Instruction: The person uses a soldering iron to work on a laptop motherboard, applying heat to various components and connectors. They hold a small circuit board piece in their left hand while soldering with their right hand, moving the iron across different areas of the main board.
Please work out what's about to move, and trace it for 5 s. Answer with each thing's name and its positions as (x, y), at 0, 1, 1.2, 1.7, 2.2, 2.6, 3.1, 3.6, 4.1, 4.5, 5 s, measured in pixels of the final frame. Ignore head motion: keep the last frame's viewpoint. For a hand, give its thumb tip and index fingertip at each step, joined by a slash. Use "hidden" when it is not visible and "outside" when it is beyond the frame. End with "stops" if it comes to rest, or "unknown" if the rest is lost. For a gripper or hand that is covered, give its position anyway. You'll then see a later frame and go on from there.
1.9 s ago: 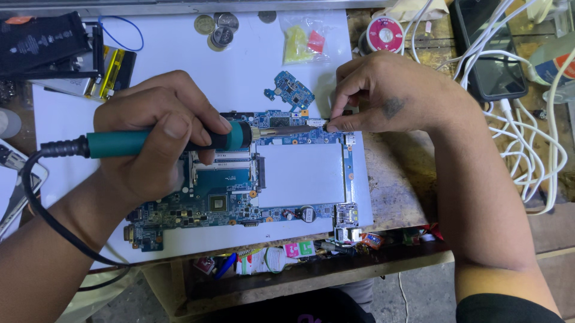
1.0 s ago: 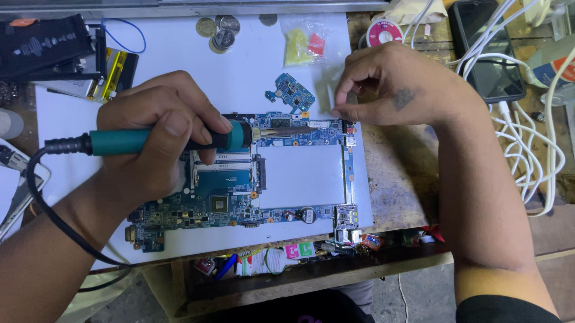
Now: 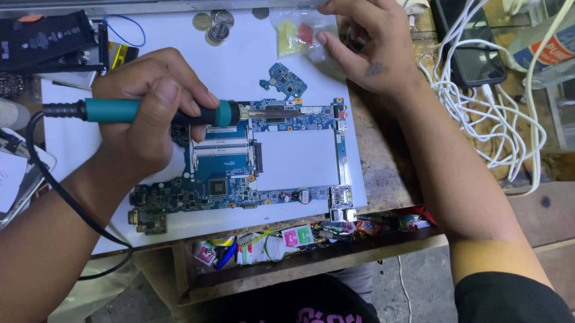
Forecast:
teal and black soldering iron: (195, 114) (183, 108) (198, 107) (202, 109) (220, 131) (227, 132) stops
left hand: (169, 81)/(189, 117) (138, 69)/(167, 108) (158, 65)/(180, 106) (160, 74)/(183, 110) (189, 117)/(203, 139) (198, 119)/(211, 139) (207, 120)/(214, 138) (213, 133)/(218, 149) stops
right hand: (325, 42)/(329, 17) (326, 36)/(332, 24) (321, 40)/(327, 26) (315, 37)/(328, 28) (320, 40)/(325, 29) (319, 39)/(326, 33) (317, 41)/(322, 34) stops

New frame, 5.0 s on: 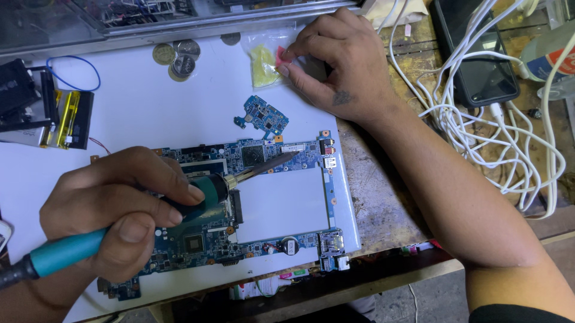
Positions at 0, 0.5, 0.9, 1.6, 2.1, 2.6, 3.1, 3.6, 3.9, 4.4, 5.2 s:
teal and black soldering iron: (178, 202) (177, 203) (177, 202) (167, 197) (169, 201) (170, 204) (180, 229) (170, 207) (168, 210) (160, 213) (103, 148)
left hand: (147, 214)/(171, 212) (146, 216)/(169, 214) (143, 212)/(169, 214) (117, 199)/(155, 202) (121, 202)/(156, 205) (128, 205)/(156, 209) (167, 262)/(179, 244) (135, 222)/(158, 221) (136, 217)/(155, 220) (133, 227)/(149, 224) (17, 98)/(75, 141)

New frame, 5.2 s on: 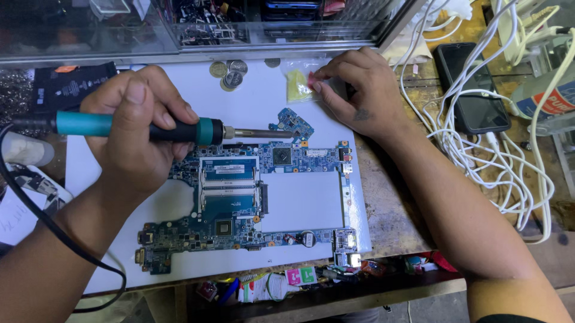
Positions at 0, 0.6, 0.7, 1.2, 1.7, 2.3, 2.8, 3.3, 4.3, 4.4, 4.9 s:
teal and black soldering iron: (178, 130) (202, 151) (208, 159) (215, 185) (213, 187) (216, 186) (217, 185) (216, 187) (216, 180) stops
left hand: (134, 83)/(156, 124) (175, 120)/(193, 154) (187, 132)/(196, 160) (211, 180)/(203, 193) (211, 186)/(204, 197) (212, 183)/(206, 195) (211, 183)/(206, 195) (210, 186)/(205, 196) (204, 171)/(200, 187) (204, 172)/(199, 188) (202, 165)/(200, 184)
right hand: (320, 88)/(318, 78) (323, 81)/(321, 73) (323, 82)/(321, 74) (335, 113)/(336, 104) (343, 149)/(344, 142) (345, 149)/(351, 145) (342, 146)/(356, 142) (342, 145)/(360, 140) stops

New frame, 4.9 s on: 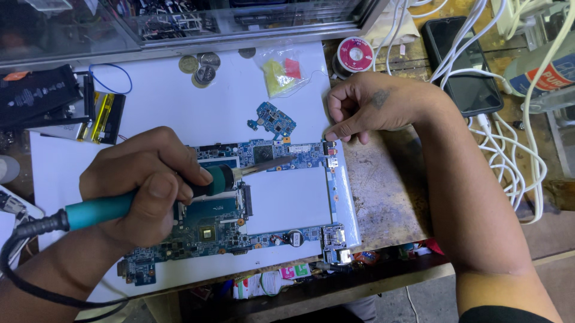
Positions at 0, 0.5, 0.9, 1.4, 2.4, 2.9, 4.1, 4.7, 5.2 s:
teal and black soldering iron: (189, 188) (188, 187) (189, 189) (198, 189) (203, 191) (153, 157) (121, 109) (125, 112) (123, 118)
left hand: (167, 177)/(173, 194) (164, 175)/(172, 194) (167, 180)/(175, 196) (179, 183)/(188, 196) (191, 190)/(194, 196) (94, 127)/(133, 161) (56, 62)/(93, 98) (65, 68)/(102, 103) (62, 70)/(101, 108)

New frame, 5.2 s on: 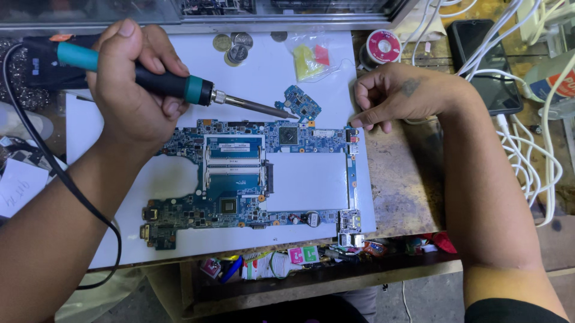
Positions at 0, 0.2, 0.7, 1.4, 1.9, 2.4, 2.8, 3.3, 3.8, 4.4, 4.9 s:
teal and black soldering iron: (169, 83) (173, 83) (207, 115) (183, 88) (187, 93) (213, 135) (225, 152) (229, 155) (236, 165) (241, 167) (236, 141)
left hand: (122, 29)/(149, 72) (122, 26)/(153, 71) (168, 69)/(187, 114) (135, 30)/(164, 73) (139, 37)/(170, 84) (176, 107)/(197, 139) (198, 138)/(211, 158) (203, 146)/(215, 162) (222, 165)/(223, 174) (233, 173)/(229, 177) (216, 113)/(225, 142)

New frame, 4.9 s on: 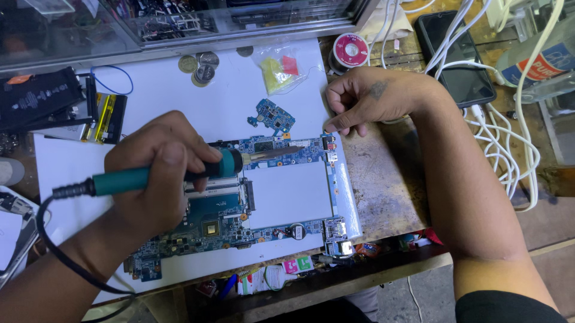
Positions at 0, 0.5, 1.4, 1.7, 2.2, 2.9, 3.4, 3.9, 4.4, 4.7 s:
teal and black soldering iron: (201, 167) (185, 149) (197, 153) (193, 144) (199, 157) (154, 125) (111, 96) (110, 92) stops
left hand: (175, 143)/(191, 168) (149, 112)/(172, 144) (166, 119)/(185, 149) (158, 106)/(176, 133) (169, 125)/(187, 153) (99, 82)/(132, 116) (27, 55)/(84, 88) (16, 50)/(82, 80) (26, 46)/(77, 75) (30, 48)/(76, 73)

